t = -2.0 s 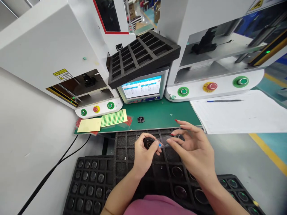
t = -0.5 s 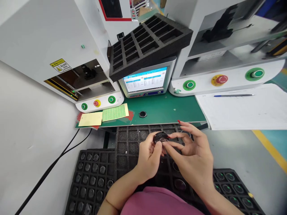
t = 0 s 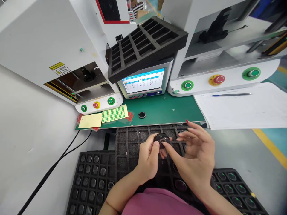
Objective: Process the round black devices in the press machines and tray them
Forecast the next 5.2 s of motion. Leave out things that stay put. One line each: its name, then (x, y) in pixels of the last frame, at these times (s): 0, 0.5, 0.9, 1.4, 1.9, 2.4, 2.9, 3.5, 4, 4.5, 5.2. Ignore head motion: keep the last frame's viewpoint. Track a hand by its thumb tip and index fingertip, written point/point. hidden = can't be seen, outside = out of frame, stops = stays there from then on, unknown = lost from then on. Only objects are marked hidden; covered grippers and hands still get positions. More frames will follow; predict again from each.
round black smartwatch body: (161, 140) (164, 143) (168, 145) (166, 144) (173, 149) stops
left hand: (160, 138)/(169, 141) (167, 142)/(167, 139) (172, 143)/(167, 144) (173, 145)/(170, 144) (177, 157)/(179, 152) (173, 151)/(174, 146) (175, 149)/(175, 149) (174, 148)/(173, 150) (174, 148)/(173, 149) (175, 146)/(175, 144) (144, 116)/(145, 111)
right hand: (166, 141)/(185, 130) (189, 132)/(200, 126) (216, 140)/(224, 141) (216, 143)/(223, 143) (213, 145)/(222, 145) (200, 148)/(205, 146) (200, 149)/(205, 146) (199, 150)/(203, 147) (198, 150)/(202, 146) stops

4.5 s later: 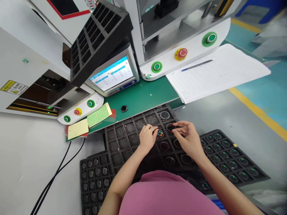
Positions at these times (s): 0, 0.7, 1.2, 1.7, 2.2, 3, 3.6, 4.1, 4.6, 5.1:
round black smartwatch body: (124, 109) (124, 110) (140, 131) (143, 126) (152, 123) (158, 133) stops
round black smartwatch body: hidden hidden hidden hidden hidden hidden hidden hidden (101, 166) (94, 164)
left hand: (157, 131)/(158, 128) (125, 112)/(125, 106) (140, 133)/(140, 127) (144, 129)/(142, 127) (153, 128)/(154, 123) (156, 142)/(153, 132) (148, 158)/(147, 150) (111, 174)/(109, 171) (101, 167)/(100, 166) (98, 160)/(96, 160)
right hand: (173, 129)/(178, 125) (170, 128)/(176, 125) (147, 131)/(152, 124) (169, 129)/(178, 125) (178, 120)/(186, 118) (183, 128)/(190, 125) unknown

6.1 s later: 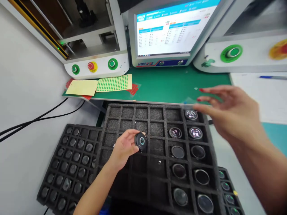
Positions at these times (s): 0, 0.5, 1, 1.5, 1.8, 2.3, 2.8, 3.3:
round black smartwatch body: (141, 141) (151, 149) (158, 150) (152, 145) (154, 149) (164, 163) (163, 164) (161, 165)
clear protective film with blue tab: (188, 103) (190, 95) stops
left hand: (141, 149)/(139, 134) (150, 164)/(149, 140) (158, 159)/(159, 138) (155, 146)/(152, 145) (149, 143)/(163, 143) (176, 189)/(169, 150) stops
right hand: (190, 105)/(206, 96) (193, 100)/(207, 86) (175, 152)/(191, 138) (179, 150)/(196, 139) (177, 152)/(191, 140) (174, 162)/(185, 146) (169, 168)/(182, 148) (166, 166)/(174, 141)

